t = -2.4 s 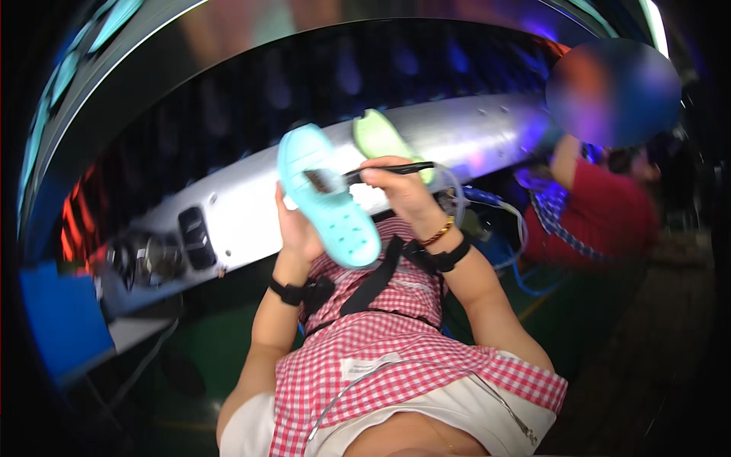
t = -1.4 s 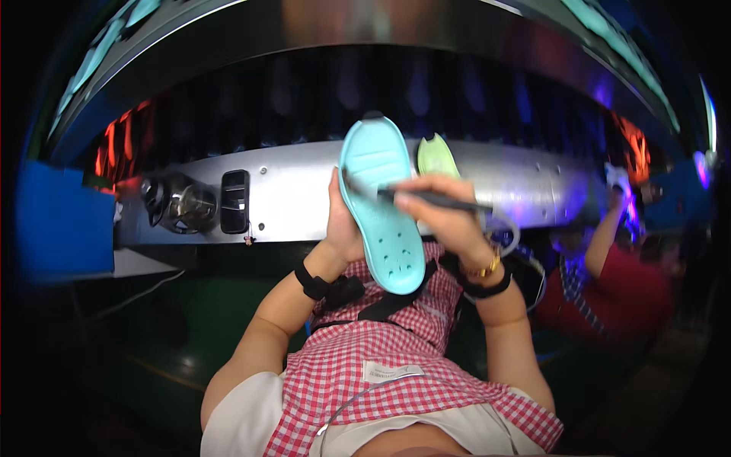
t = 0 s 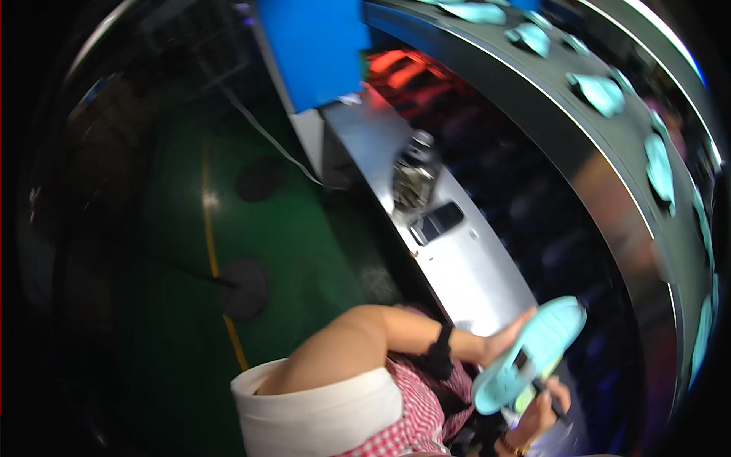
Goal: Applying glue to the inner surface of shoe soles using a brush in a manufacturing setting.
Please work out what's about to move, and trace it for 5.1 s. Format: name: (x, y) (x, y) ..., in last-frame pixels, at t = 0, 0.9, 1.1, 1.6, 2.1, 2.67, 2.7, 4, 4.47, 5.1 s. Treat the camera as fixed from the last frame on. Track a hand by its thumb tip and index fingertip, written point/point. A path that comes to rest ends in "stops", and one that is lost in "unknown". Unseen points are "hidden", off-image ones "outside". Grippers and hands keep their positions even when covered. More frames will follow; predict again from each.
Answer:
turquoise shoe sole: (532, 352) (536, 308) (538, 304) (549, 314) (546, 309) (555, 318) (554, 317) (534, 385) (534, 368) (514, 341)
black glue brush with feed tube: (545, 392) (543, 399) (522, 408) (533, 398) (541, 392) (540, 399) (532, 399) (528, 421) (523, 430) (532, 395)
left hand: (535, 304)/(559, 333) (513, 266)/(561, 301) (514, 258)/(566, 294) (528, 274)/(568, 286) (527, 270)/(563, 283) (533, 276)/(574, 292) (532, 276)/(576, 294) (541, 354)/(531, 371) (533, 326)/(525, 339) (523, 301)/(540, 336)
right hand: (544, 399)/(554, 385) (534, 395)/(546, 385) (511, 412)/(524, 399) (526, 399)/(535, 390) (535, 394)/(546, 382) (528, 402)/(537, 395) (526, 402)/(535, 395) (519, 426)/(527, 416) (519, 430)/(528, 423) (525, 391)/(533, 384)

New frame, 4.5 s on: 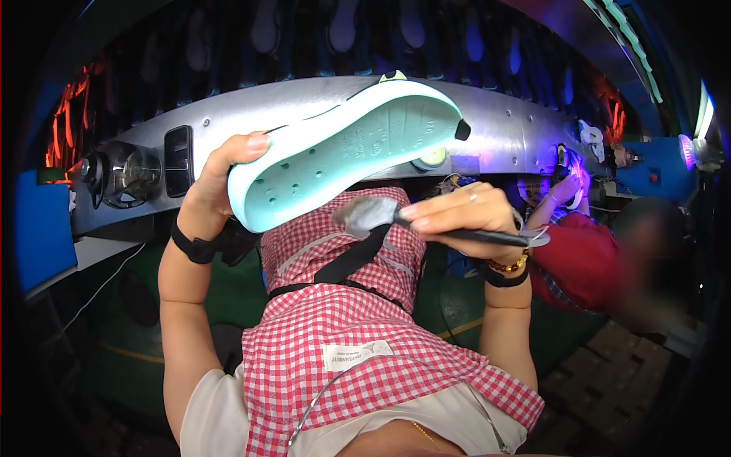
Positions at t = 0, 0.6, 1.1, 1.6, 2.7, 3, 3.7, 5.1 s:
turquoise shoe sole: (346, 154) (312, 147) (296, 140) (274, 117) (316, 77) (371, 127) (348, 155) hidden
black glue brush with feed tube: (434, 226) (396, 171) (404, 192) (393, 228) (389, 192) (395, 208) (444, 194) (439, 163)
left hand: (258, 141)/(299, 143) (261, 114)/(333, 106) (231, 115)/(308, 89) (193, 109)/(276, 60) (241, 96)/(295, 74) (318, 102)/(354, 110) (310, 126)/(331, 132) (235, 168)/(206, 135)
right hand: (430, 229)/(426, 217) (382, 177)/(380, 161) (381, 201)/(375, 180) (378, 245)/(368, 228) (377, 209)/(367, 188) (385, 222)/(374, 212) (425, 214)/(407, 194) (449, 166)/(441, 152)

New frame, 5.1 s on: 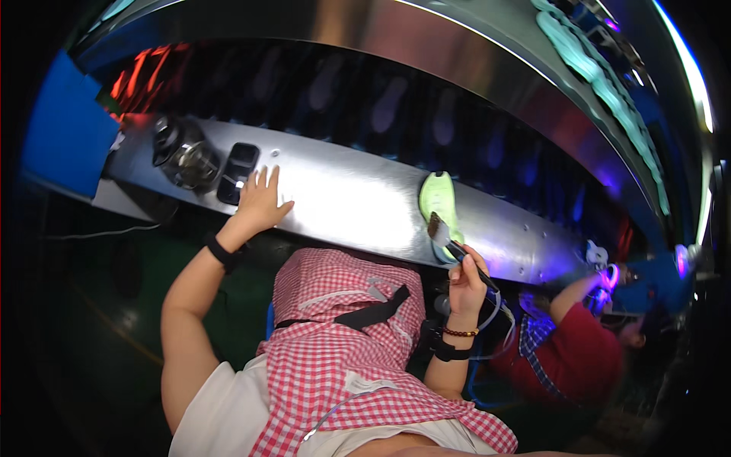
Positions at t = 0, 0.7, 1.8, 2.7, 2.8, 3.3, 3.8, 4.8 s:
turquoise shoe sole: hidden hidden hidden (567, 32) (567, 32) (559, 51) (406, 209) (406, 220)
black glue brush with feed tube: (461, 255) (475, 255) hidden (477, 246) (478, 248) (485, 254) (484, 241) (467, 228)
left hand: (293, 205)/(279, 166) (419, 274)/(427, 264) outside (579, 75)/(582, 53) (579, 69)/(582, 50) (566, 26)/(552, 26) (380, 193)/(412, 211) (367, 176)/(411, 185)
right hand: (469, 259)/(465, 246) (486, 259)/(481, 248) (462, 252)/(457, 244) (479, 249)/(477, 239) (478, 250)/(477, 240) (486, 256)/(487, 248) (488, 242)/(487, 235) (454, 234)/(455, 219)

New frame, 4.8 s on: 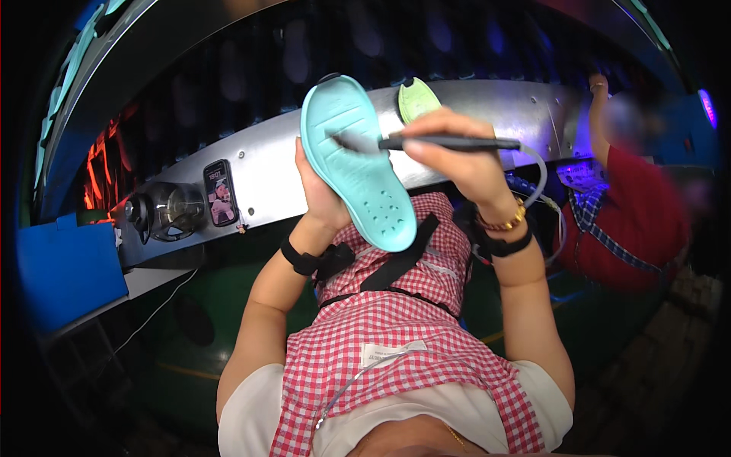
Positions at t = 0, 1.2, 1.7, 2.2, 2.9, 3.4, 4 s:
turquoise shoe sole: (358, 163) (288, 124) (395, 124) (388, 182) (322, 168) (320, 165) (289, 145)
black glue brush with feed tube: (423, 143) (418, 176) (417, 211) (445, 206) (433, 198) (426, 234) (426, 220)
left hand: (295, 140)/(351, 119) (202, 151)/(277, 74) (317, 136)/(359, 129) (338, 158)/(367, 167) (270, 139)/(348, 123) (249, 151)/(322, 118) (203, 149)/(284, 91)
right hand: (408, 158)/(400, 139) (420, 185)/(411, 168) (414, 226)/(401, 213) (448, 232)/(433, 223) (431, 211)/(421, 194) (410, 245)/(400, 231) (424, 235)/(411, 217)

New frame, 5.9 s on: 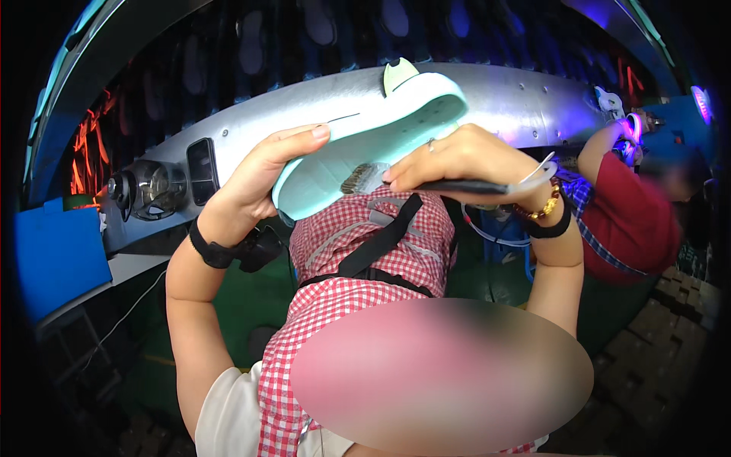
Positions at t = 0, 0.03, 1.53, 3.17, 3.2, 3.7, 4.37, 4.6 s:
turquoise shoe sole: (368, 146) (365, 146) (320, 22) hidden hidden hidden hidden hidden
turquoise shoe sole: hidden hidden hidden hidden hidden outside (355, 143) (326, 124)
black glue brush with feed tube: (428, 184) (427, 185) (500, 128) (485, 129) (487, 132) (494, 129) (389, 91) (359, 148)
left hand: (326, 130)/(350, 135) (324, 129)/(348, 134) (222, 53)/(286, 29) unknown
right hand: (430, 195)/(410, 186) (435, 195)/(414, 186) (506, 144)/(496, 120) (486, 138)/(487, 122) (485, 139)/(486, 124) (497, 130)/(495, 120) (378, 98)/(375, 84) (355, 158)/(345, 140)

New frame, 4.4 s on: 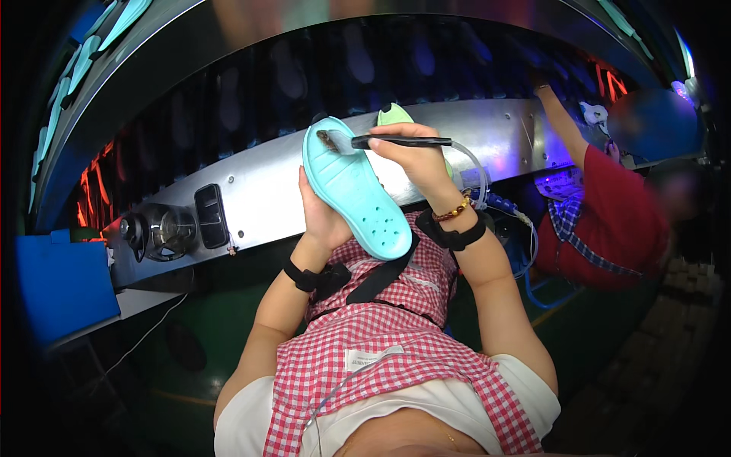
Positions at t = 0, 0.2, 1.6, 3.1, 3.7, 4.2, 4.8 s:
turquoise shoe sole: (355, 189) (328, 172) (276, 157) (329, 195) (313, 180) (292, 165) (314, 131)
black glue brush with feed tube: (383, 142) (360, 195) (396, 203) (424, 239) (403, 245) (393, 223) (387, 210)
left hand: (302, 166)/(357, 150) (278, 162)/(323, 141) (205, 174)/(274, 114) (246, 175)/(291, 174) (256, 163)/(311, 139) (223, 162)/(281, 124) (265, 153)/(314, 120)
right hand: (374, 149)/(370, 135) (357, 204)/(348, 188) (398, 215)/(387, 197) (421, 251)/(408, 237) (394, 254)/(382, 241) (390, 237)/(378, 221) (386, 214)/(376, 199)

